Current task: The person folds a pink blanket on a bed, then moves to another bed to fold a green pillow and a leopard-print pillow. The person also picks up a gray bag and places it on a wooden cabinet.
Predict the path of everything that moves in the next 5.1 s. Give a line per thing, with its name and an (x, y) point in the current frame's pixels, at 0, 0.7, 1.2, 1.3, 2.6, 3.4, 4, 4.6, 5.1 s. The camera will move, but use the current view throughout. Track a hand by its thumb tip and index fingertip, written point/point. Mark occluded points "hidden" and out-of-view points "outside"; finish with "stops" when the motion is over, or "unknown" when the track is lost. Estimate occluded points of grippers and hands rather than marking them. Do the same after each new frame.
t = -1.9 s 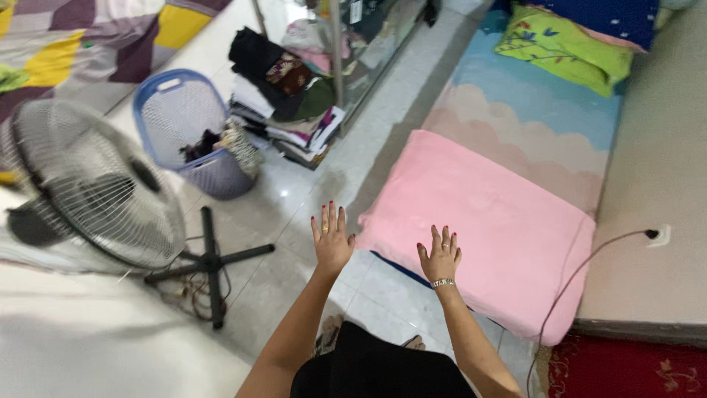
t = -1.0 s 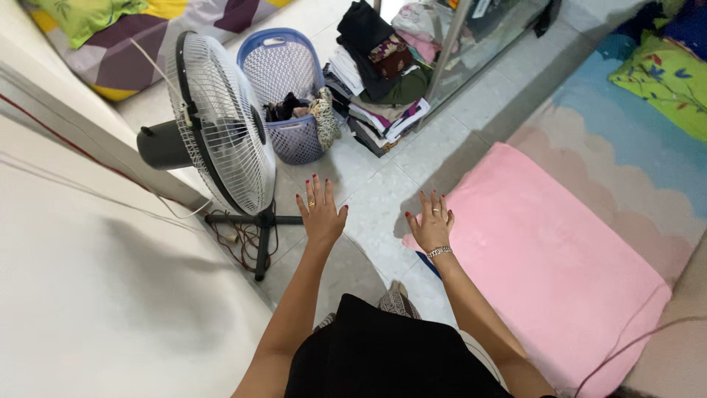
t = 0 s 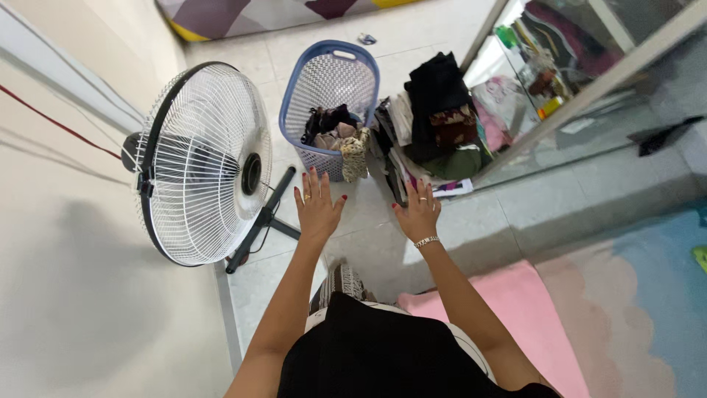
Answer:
left hand: (344, 198)/(323, 174) (347, 85)/(331, 61) (343, 67)/(324, 48) (341, 65)/(321, 47) (316, 23)/(295, 9) outside outside outside outside
right hand: (396, 207)/(408, 182) (386, 104)/(394, 79) (396, 68)/(399, 45) (396, 63)/(399, 41) (374, 21)/(377, 8) outside outside outside outside

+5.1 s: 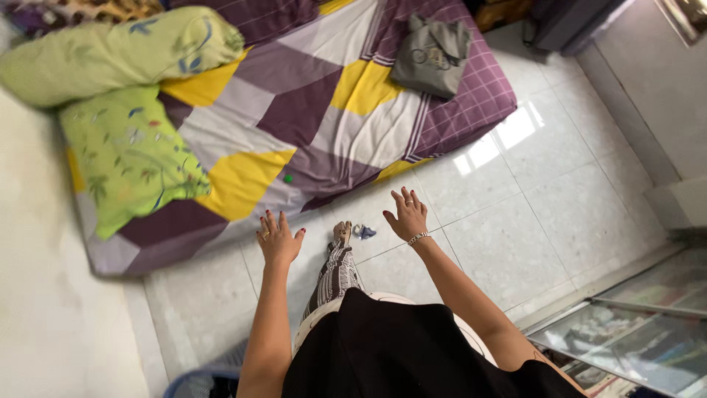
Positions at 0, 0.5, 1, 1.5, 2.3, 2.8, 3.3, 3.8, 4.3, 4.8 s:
gray tote bag with bicycle print: (432, 57) (432, 57) (432, 57) (432, 57) (432, 57) (432, 57) (432, 57) (432, 57) (432, 57) (451, 31)
left hand: (302, 230)/(280, 211) (340, 128)/(328, 105) (419, 97)/(410, 73) (457, 69)/(442, 48) (480, 1)/outside (494, 11)/(473, 1) (469, 27)/(450, 18) (447, 49)/(431, 44) (449, 67)/(434, 64) (454, 53)/(440, 49)
right hand: (386, 214)/(394, 193) (414, 149)/(428, 133) (474, 120)/(489, 105) (515, 75)/(528, 53) (520, 14)/outside (520, 7)/outside (481, 31)/(479, 27) (464, 46)/(467, 53) (459, 39)/(457, 44) (470, 14)/(466, 20)

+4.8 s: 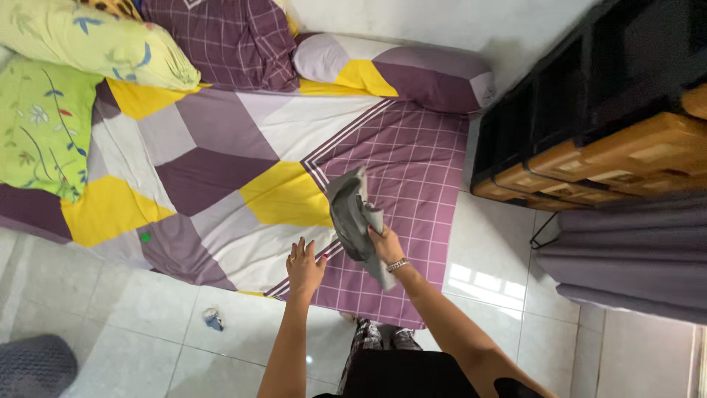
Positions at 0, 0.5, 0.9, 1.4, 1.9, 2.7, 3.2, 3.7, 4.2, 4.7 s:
gray tote bag with bicycle print: (358, 223) (433, 267) (569, 283) (571, 196) outside outside outside outside stops
left hand: (324, 259)/(312, 243) (409, 311)/(392, 250) (527, 301)/(534, 289) (591, 228)/(580, 223) outside outside unknown
right hand: (372, 229)/(371, 228) (486, 258)/(477, 259) (681, 278)/(678, 264) (642, 299)/(648, 267) outside outside outside outside outside (612, 134)/(603, 98)

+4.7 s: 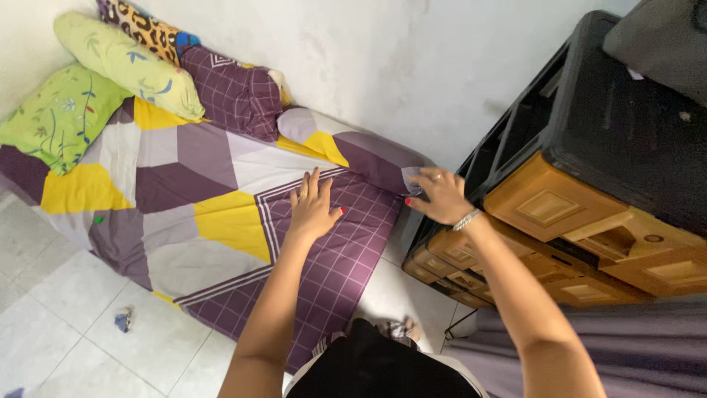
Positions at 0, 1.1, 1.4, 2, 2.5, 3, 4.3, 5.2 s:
purple, yellow and gray bolster: (351, 149) (351, 149) (351, 149) (351, 149) (351, 149) (341, 138) (283, 283) (218, 389)
left hand: (342, 210)/(328, 176) (295, 275)/(277, 250) (290, 263)/(271, 240) (309, 199)/(290, 185) (317, 179)/(301, 168) (311, 197)/(295, 189) (284, 300)/(264, 301) (183, 389)/outside
right hand: (409, 204)/(411, 179) (363, 261)/(371, 237) (354, 247)/(361, 223) (370, 182)/(375, 165) (379, 171)/(387, 155) (381, 171)/(386, 171) (283, 278)/(294, 287) (320, 314)/(326, 319)

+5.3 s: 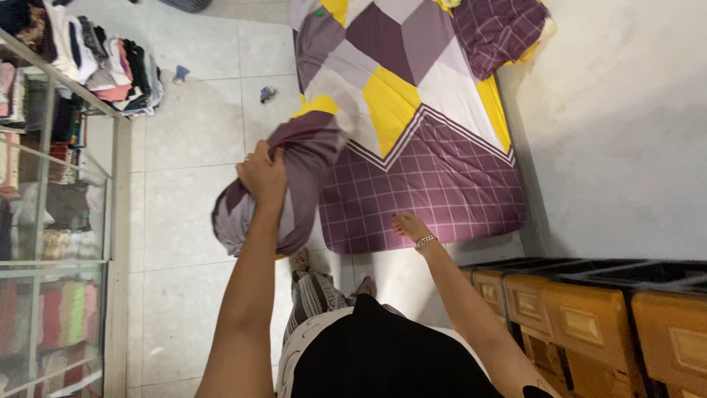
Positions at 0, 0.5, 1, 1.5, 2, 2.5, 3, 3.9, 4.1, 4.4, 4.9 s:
purple, yellow and gray bolster: (289, 177) (243, 168) stops
left hand: (282, 145)/(270, 152) (211, 162)/(199, 157) (195, 149)/(180, 136) (209, 64)/(191, 39) outside outside outside outside outside outside outside
right hand: (391, 212)/(393, 221) (331, 172)/(334, 178) (297, 147)/(308, 138) (299, 84)/(310, 65) outside outside outside outside outside outside outside

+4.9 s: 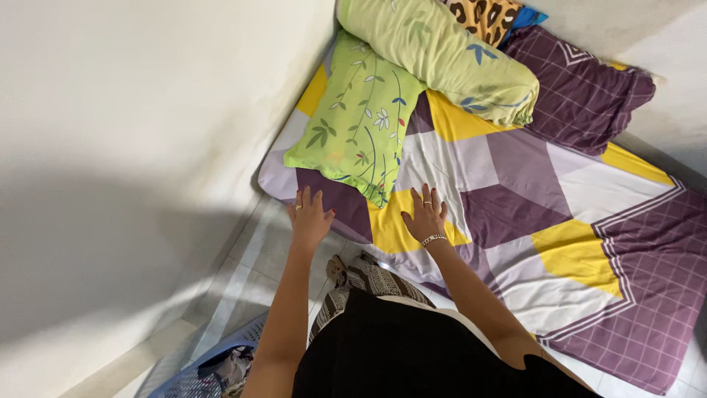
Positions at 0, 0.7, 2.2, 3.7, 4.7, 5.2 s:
green floral pillow: (356, 119) (356, 119) (361, 127) (396, 306) (410, 392) (410, 392)
left hand: (332, 213)/(318, 192) (331, 190)/(319, 170) (315, 145)/(311, 149) (377, 226)/(372, 230) (392, 269)/(395, 261) (366, 204)/(370, 193)
right hand: (403, 214)/(414, 189) (394, 190)/(407, 165) (361, 171)/(379, 162) (411, 333)/(430, 344) (392, 366)/(406, 371) (378, 290)/(391, 292)

